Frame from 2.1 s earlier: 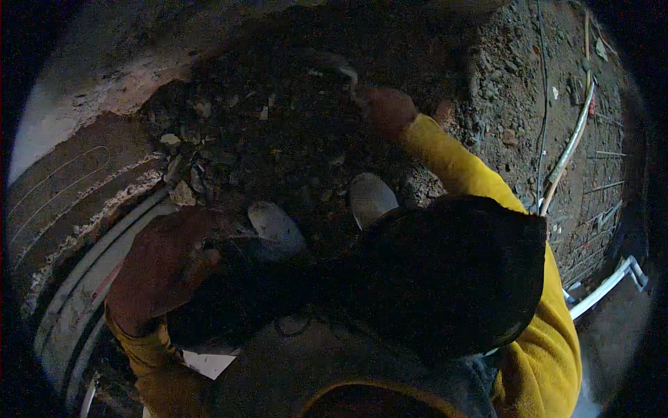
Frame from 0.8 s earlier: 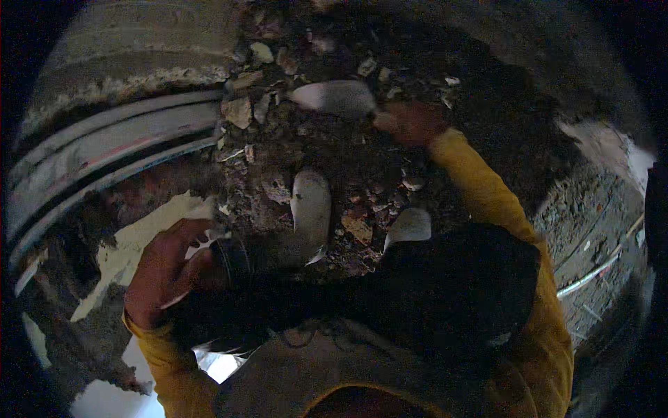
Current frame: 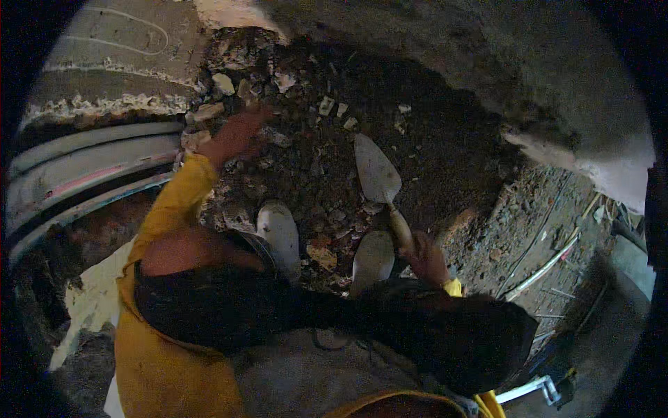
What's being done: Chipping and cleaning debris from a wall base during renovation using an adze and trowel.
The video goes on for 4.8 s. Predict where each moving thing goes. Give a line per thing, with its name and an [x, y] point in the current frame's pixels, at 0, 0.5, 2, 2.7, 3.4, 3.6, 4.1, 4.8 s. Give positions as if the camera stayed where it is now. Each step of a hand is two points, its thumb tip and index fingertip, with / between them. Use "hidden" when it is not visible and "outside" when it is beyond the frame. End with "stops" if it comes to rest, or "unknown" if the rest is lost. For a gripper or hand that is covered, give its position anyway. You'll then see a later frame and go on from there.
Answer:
steel trowel with wooden handle: [379, 178] [391, 177] [378, 151] [377, 153] [372, 154] [380, 157] [365, 155] [429, 163]
angular beige rubble chunk: [195, 140] [195, 140] [206, 146] [224, 163] [219, 182] hidden hidden hidden
left hand: [261, 138]/[272, 111] [288, 143]/[292, 112] [224, 164]/[200, 142] [234, 183]/[225, 157] [222, 198]/[214, 171] [223, 203]/[215, 177] [227, 235]/[227, 200] [136, 183]/[155, 169]
right hand: [401, 252]/[412, 232] [395, 249]/[402, 241] [416, 211]/[421, 195] [411, 218]/[417, 193] [411, 216]/[414, 200] [415, 226]/[420, 208] [391, 207]/[398, 189] [409, 204]/[421, 193]

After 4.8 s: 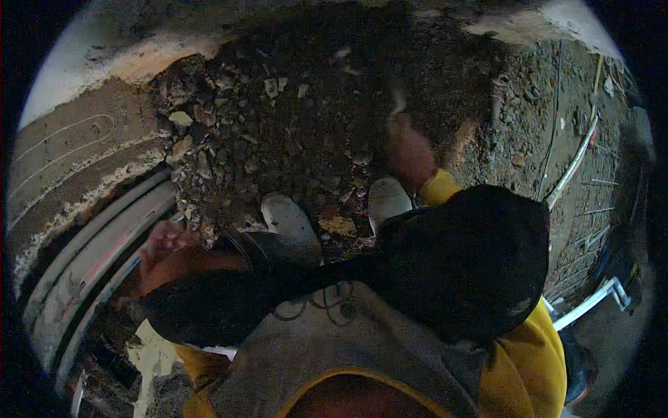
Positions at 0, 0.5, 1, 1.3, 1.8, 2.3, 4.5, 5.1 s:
steel trowel with wooden handle: [397, 90] [299, 110] [340, 166] [272, 99] [282, 43] [240, 100] [485, 138] [473, 136]
left hand: [144, 245]/[156, 225] [262, 273]/[250, 204] [224, 280]/[221, 229] [223, 317]/[208, 271] [221, 294]/[211, 246] [248, 284]/[251, 237] [293, 234]/[312, 179] [279, 244]/[298, 199]
right hand: [396, 140]/[405, 123] [340, 152]/[336, 134] [389, 171]/[388, 157] [308, 94]/[304, 79] [315, 72]/[326, 53] [273, 140]/[274, 123] [452, 177]/[465, 175] [457, 156]/[451, 161]

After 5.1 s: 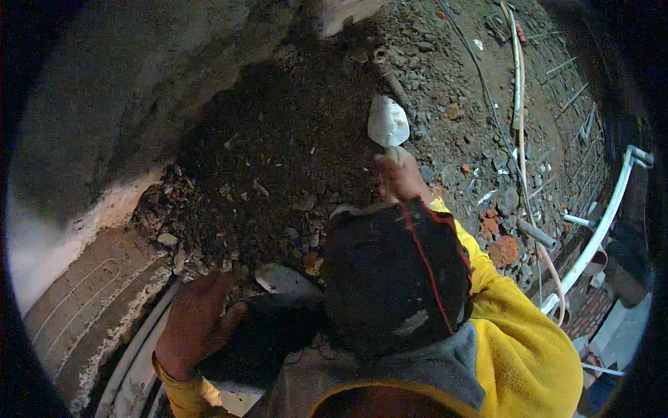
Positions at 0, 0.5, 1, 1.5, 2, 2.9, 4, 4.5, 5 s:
steel trowel with wooden handle: [388, 125] [455, 127] [437, 106] [422, 94] [432, 100] [415, 73] [438, 65] [409, 52] [404, 48]
left hand: [240, 310]/[237, 274] [222, 320]/[216, 290] [224, 324]/[216, 291] [238, 313]/[237, 282] [238, 310]/[238, 279] [221, 316]/[217, 287] [228, 314]/[221, 283] [232, 313]/[222, 281] [232, 317]/[223, 287]
right hand: [383, 154]/[383, 161] [461, 179]/[470, 172] [441, 154]/[450, 148] [433, 135]/[441, 128] [453, 136]/[460, 128] [407, 101]/[415, 101] [423, 90]/[434, 95] [407, 88]/[417, 82] [411, 82]/[420, 83]

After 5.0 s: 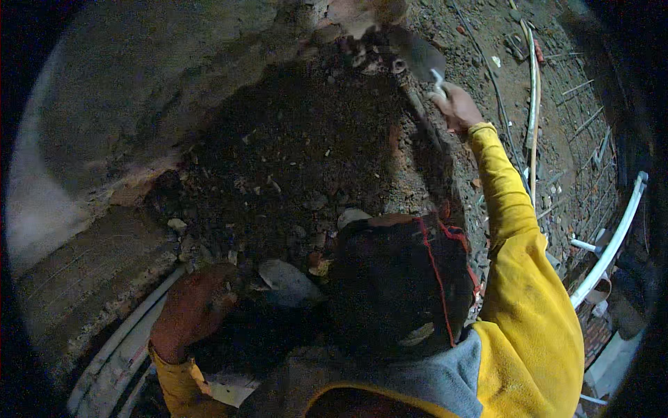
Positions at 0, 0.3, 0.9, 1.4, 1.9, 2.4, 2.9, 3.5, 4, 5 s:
steel trowel with wooden handle: [425, 60] [430, 70] [427, 68] [449, 96] [414, 69] [399, 137] [388, 115] [361, 115] [390, 65] [316, 145]
left hand: [230, 300]/[226, 269] [234, 302]/[234, 271] [244, 305]/[243, 271] [245, 296]/[247, 259] [237, 298]/[238, 261] [228, 303]/[230, 268] [230, 301]/[235, 268] [232, 298]/[235, 263] [224, 295]/[224, 262] [228, 291]/[231, 257]
right hand: [430, 94]/[439, 96] [437, 106]/[444, 102] [436, 101]/[442, 95] [439, 128]/[452, 127] [418, 129]/[422, 124] [400, 170]/[399, 171] [387, 150]/[394, 149] [378, 157]/[384, 147] [387, 112]/[396, 106] [343, 180]/[343, 170]

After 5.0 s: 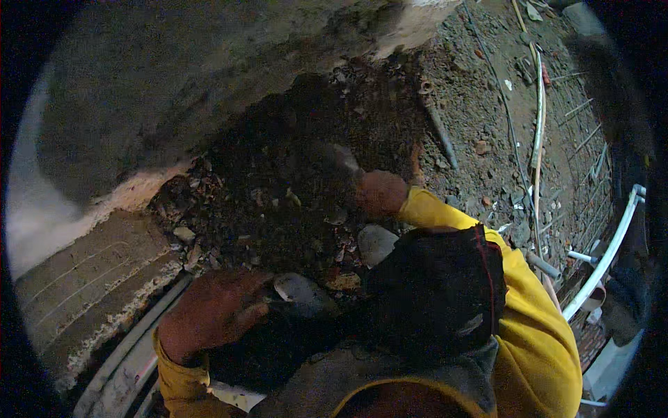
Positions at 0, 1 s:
steel trowel with wooden handle: [336, 160] [439, 72]
left hand: [263, 313]/[265, 277] [279, 339]/[283, 281]
right hand: [363, 196]/[362, 186] [455, 107]/[461, 105]

